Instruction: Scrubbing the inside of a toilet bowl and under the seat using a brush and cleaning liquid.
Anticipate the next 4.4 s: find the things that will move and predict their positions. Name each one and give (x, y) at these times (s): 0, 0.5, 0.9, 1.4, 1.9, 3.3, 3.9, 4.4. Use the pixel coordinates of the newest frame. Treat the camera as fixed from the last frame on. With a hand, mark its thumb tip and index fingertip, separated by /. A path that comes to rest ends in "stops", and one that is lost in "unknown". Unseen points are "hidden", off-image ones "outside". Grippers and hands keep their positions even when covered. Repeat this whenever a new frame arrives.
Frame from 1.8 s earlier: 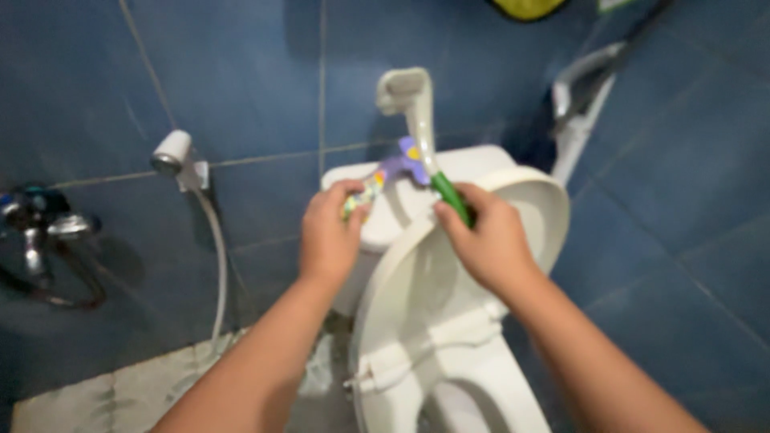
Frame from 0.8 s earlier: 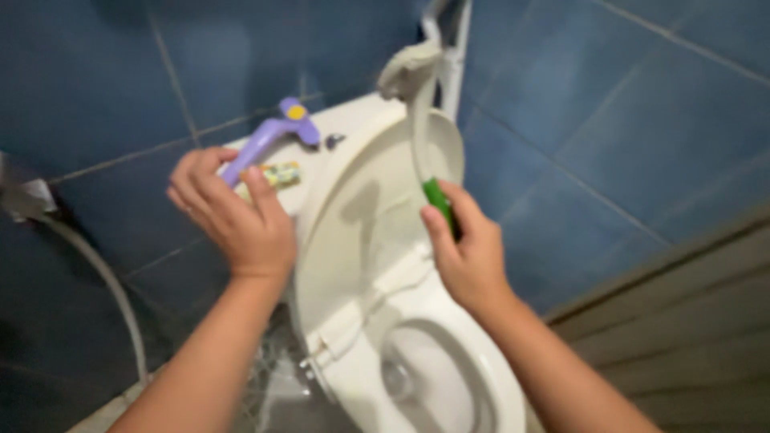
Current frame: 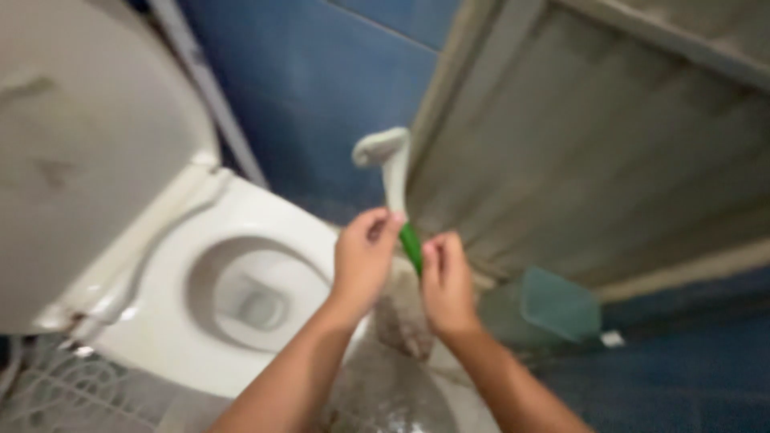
toilet brush with green handle and white head: (410, 244) (514, 312) (532, 345) (501, 358) (493, 364) (408, 314) (318, 329) (238, 307)
teal cleaner bottle with pink cap: hidden hidden (514, 367) (514, 367) (520, 361) (470, 255) (352, 245) (310, 289)
left hand: (399, 217)/(396, 218) (508, 284)/(507, 286) (529, 314)/(524, 309) (511, 336)/(506, 327) (511, 343)/(504, 337) (416, 266)/(410, 271) (317, 278)/(305, 283) (254, 229)/(263, 240)
right hand: (428, 246)/(430, 250) (528, 318)/(527, 322) (545, 347)/(546, 349) (529, 363)/(533, 366) (527, 352)/(539, 356) (497, 189)/(482, 194) (330, 256)/(350, 222) (294, 304)/(289, 267)

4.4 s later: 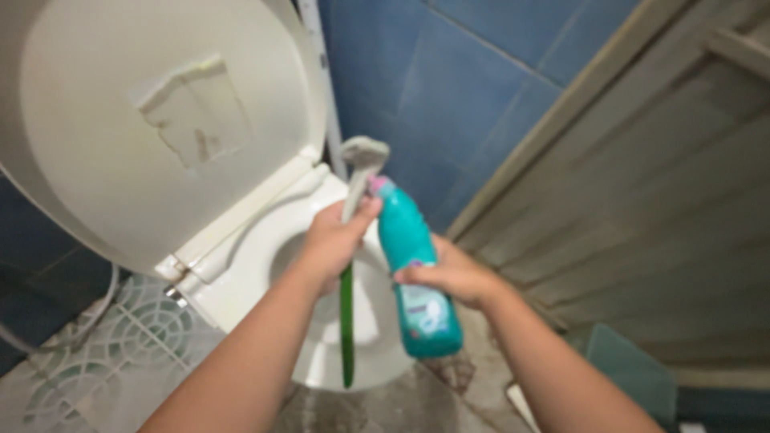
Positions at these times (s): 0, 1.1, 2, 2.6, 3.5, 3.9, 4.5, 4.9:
toilet brush with green handle and white head: (348, 271) (365, 234) (350, 251) (334, 254) (327, 263) (260, 307) (261, 326) (260, 335)
teal cleaner bottle with pink cap: (413, 271) (415, 241) (415, 249) (405, 252) (402, 253) (384, 296) (361, 296) (366, 298)
left hand: (375, 202)/(378, 215) (380, 159)/(378, 164) (364, 176)/(367, 183) (346, 192)/(351, 183) (322, 185)/(321, 194) (286, 242)/(260, 253) (277, 272)/(253, 281) (277, 280)/(254, 291)
right hand: (400, 279)/(397, 245) (403, 247)/(397, 224) (399, 255)/(393, 221) (387, 260)/(388, 214) (382, 259)/(389, 213) (361, 278)/(376, 248) (339, 272)/(347, 278) (343, 278)/(353, 279)

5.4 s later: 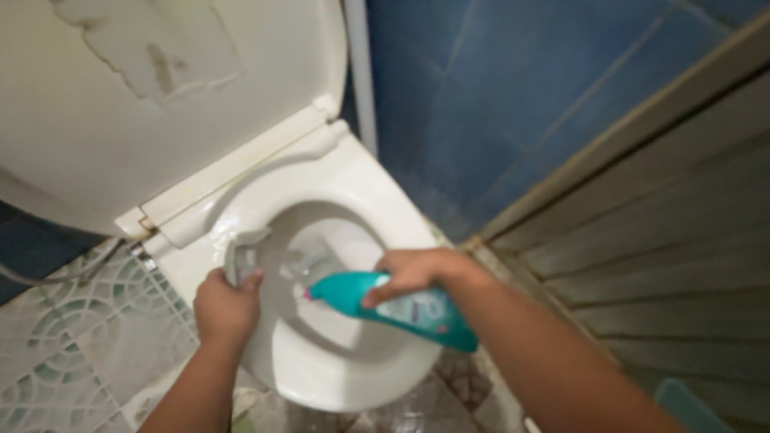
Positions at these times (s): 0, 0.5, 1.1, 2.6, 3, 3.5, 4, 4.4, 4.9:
toilet brush with green handle and white head: (235, 313) (256, 304) (260, 303) (234, 305) (233, 313) (239, 338) (309, 282) (333, 264) (369, 246)
teal cleaner bottle with pink cap: (393, 306) (445, 299) (472, 307) (389, 281) (406, 311) (388, 306) (392, 304) (409, 293) (424, 294)
left hand: (261, 272)/(236, 282) (286, 270)/(254, 277) (290, 270)/(258, 270) (260, 264)/(235, 261) (260, 265)/(234, 264) (264, 258)/(258, 260) (305, 192)/(321, 211) (347, 173)/(355, 180) (394, 161)/(381, 154)
right hand: (368, 308)/(381, 291) (417, 315)/(422, 287) (443, 326)/(450, 288) (363, 274)/(394, 255) (374, 298)/(405, 281) (360, 294)/(403, 252) (364, 292)/(385, 243) (388, 260)/(398, 232) (420, 250)/(405, 233)

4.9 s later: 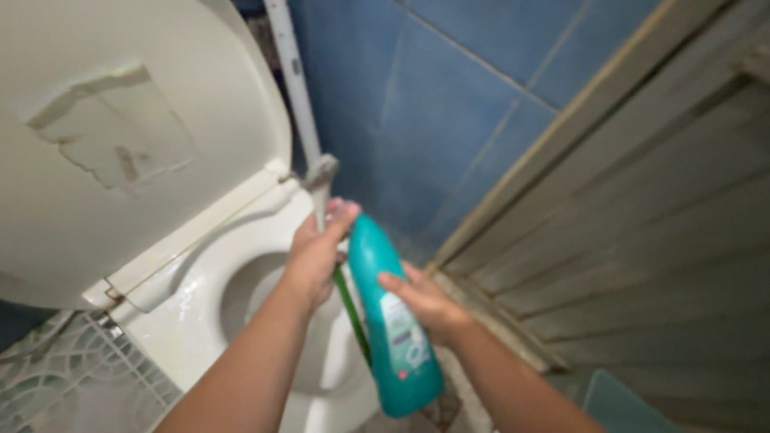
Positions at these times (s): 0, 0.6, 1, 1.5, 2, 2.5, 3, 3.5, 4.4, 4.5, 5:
toilet brush with green handle and white head: (339, 279) (352, 273) (356, 278) (356, 286) (361, 280) (407, 318) (487, 402) outside outside outside outside
teal cleaner bottle with pink cap: (390, 313) (408, 305) (407, 303) (410, 299) (414, 301) (464, 317) (574, 401) outside outside outside outside
left hand: (351, 208)/(341, 204) (372, 206)/(357, 200) (381, 207)/(366, 205) (386, 215)/(373, 217) (394, 214)/(383, 207) (436, 259)/(447, 250) (525, 345)/(525, 346) (570, 414)/(576, 423) (577, 432)/(570, 432) (576, 430)/outside (568, 411)/(556, 418)
right hand: (381, 276)/(369, 265) (396, 273)/(386, 261) (395, 276)/(388, 259) (394, 280)/(392, 258) (404, 281)/(394, 260) (453, 309)/(451, 279) (561, 400)/(590, 379) outside outside outside outside

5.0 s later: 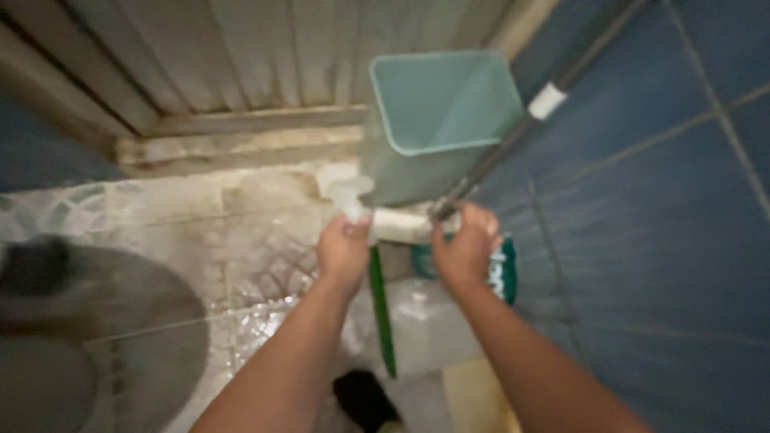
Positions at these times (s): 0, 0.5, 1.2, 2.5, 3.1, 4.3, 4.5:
toilet brush with green handle and white head: (375, 271) (275, 237) outside outside outside outside outside
teal cleaner bottle with pink cap: (431, 257) (432, 299) hidden hidden hidden hidden hidden
left hand: (366, 217)/(362, 233) (210, 189)/(210, 214) outside outside outside outside outside
right hand: (437, 226)/(452, 205) (280, 257)/(274, 229) outside outside outside outside outside

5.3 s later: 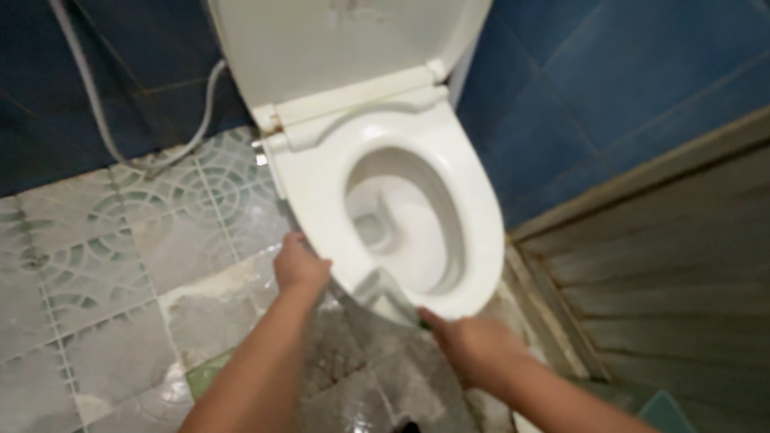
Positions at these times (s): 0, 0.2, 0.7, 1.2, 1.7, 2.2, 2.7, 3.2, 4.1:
toilet brush with green handle and white head: (425, 320) (384, 266) (372, 256) (370, 263) (365, 250) (491, 275) (519, 290) (637, 219) outside
white toilet seat: (397, 216) (397, 216) (397, 216) (397, 216) (397, 216) (396, 216) (403, 216) (450, 193) (402, 38)
left hand: (327, 260)/(299, 237) (321, 252)/(304, 237) (315, 251)/(300, 227) (320, 250)/(292, 219) (320, 254)/(295, 222) (396, 337)/(409, 284) (397, 329)/(423, 290) (442, 298)/(465, 247) outside
right hand: (441, 336)/(420, 309) (403, 282)/(380, 263) (385, 266)/(375, 255) (382, 267)/(371, 254) (373, 258)/(369, 247) (477, 272)/(489, 274) (505, 281)/(498, 289) (601, 212)/(609, 224) outside

